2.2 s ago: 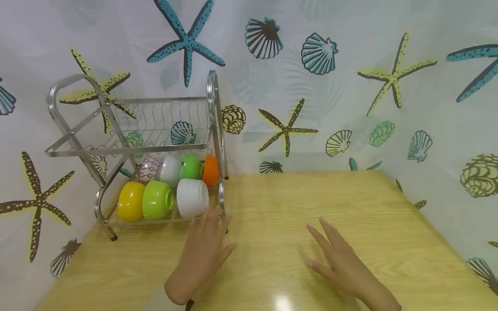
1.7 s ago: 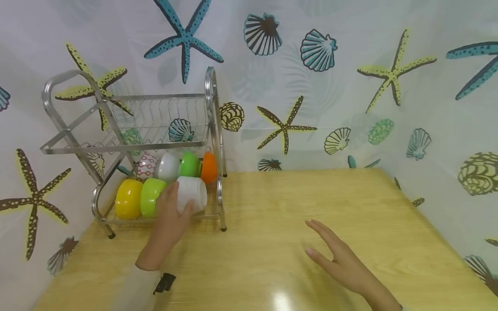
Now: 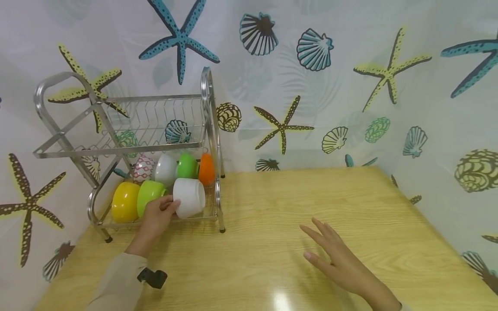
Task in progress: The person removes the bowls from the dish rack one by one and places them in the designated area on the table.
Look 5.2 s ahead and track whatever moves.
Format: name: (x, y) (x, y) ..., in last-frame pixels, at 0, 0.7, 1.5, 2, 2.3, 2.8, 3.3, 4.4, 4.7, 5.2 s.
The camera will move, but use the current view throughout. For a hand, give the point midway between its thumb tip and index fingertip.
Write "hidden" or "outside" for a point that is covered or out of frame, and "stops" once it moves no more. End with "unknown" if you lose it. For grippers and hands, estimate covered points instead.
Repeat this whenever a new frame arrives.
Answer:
white ribbed bowl with dark rim: (189, 198) (188, 197) (183, 197) (190, 200) (194, 201) (209, 209) (231, 231) (267, 262) (268, 263) (268, 257)
left hand: (184, 196) (181, 194) (176, 198) (180, 204) (184, 208) (196, 214) (220, 236) (255, 272) (257, 275) (255, 269)
right hand: (302, 235) (301, 235) (300, 235) (301, 236) (302, 235) (301, 237) (294, 244) (284, 272) (287, 277) (286, 272)

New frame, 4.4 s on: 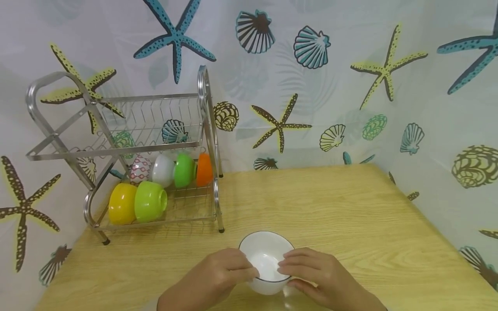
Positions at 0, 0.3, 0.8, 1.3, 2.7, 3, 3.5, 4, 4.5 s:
white ribbed bowl with dark rim: (266, 262) (267, 262) (268, 257) (263, 240) (260, 207) stops
left hand: (254, 272) (257, 275) (255, 269) (246, 241) (176, 205) (172, 207) stops
right hand: (284, 271) (287, 276) (285, 272) (281, 256) (269, 215) (267, 215) (266, 217) (266, 217) (263, 210)

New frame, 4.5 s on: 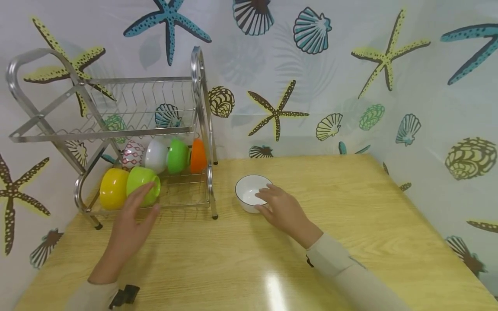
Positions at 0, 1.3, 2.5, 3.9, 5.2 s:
lime green bowl: (143, 187) (143, 187) (143, 186) (145, 186) (162, 186)
left hand: (164, 192) (138, 177) (141, 187) (144, 187) (157, 190)
right hand: (257, 199) (270, 214) (280, 225) (287, 227) (291, 226)

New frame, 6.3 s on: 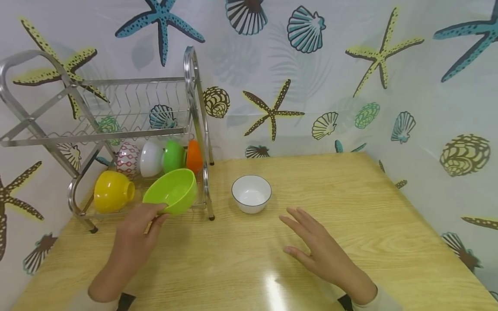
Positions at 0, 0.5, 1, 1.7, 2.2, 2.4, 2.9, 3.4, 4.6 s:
lime green bowl: (170, 194) (185, 197) (206, 208) (232, 221) (241, 232) (244, 236) (249, 242) (254, 242) (262, 234)
left hand: (173, 208) (186, 220) (203, 233) (224, 243) (233, 254) (235, 259) (238, 262) (243, 263) (245, 251)
right hand: (282, 230) (279, 231) (277, 233) (271, 236) (264, 247) (261, 251) (263, 258) (271, 258) (280, 250)

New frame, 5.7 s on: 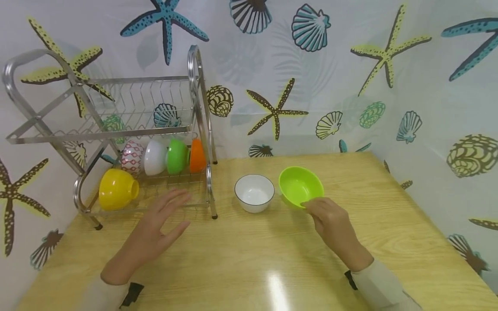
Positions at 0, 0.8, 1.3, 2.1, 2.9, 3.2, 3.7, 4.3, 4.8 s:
left hand: (196, 207) (163, 196) (154, 194) (150, 195) (152, 195) (151, 192) (134, 181) (121, 184) (115, 186)
right hand: (304, 207) (303, 202) (301, 200) (297, 204) (293, 201) (292, 201) (290, 206) (288, 213) (287, 219)

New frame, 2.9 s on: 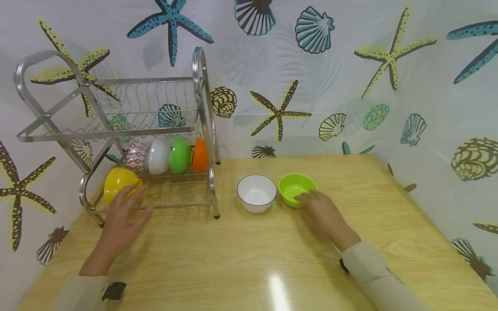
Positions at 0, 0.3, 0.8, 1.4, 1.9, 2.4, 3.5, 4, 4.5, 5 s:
left hand: (156, 194) (155, 191) (138, 180) (125, 182) (120, 184) (120, 186) (121, 187) (121, 187) (122, 187) (126, 185)
right hand: (295, 203) (294, 202) (292, 207) (290, 214) (289, 220) (290, 228) (292, 232) stops

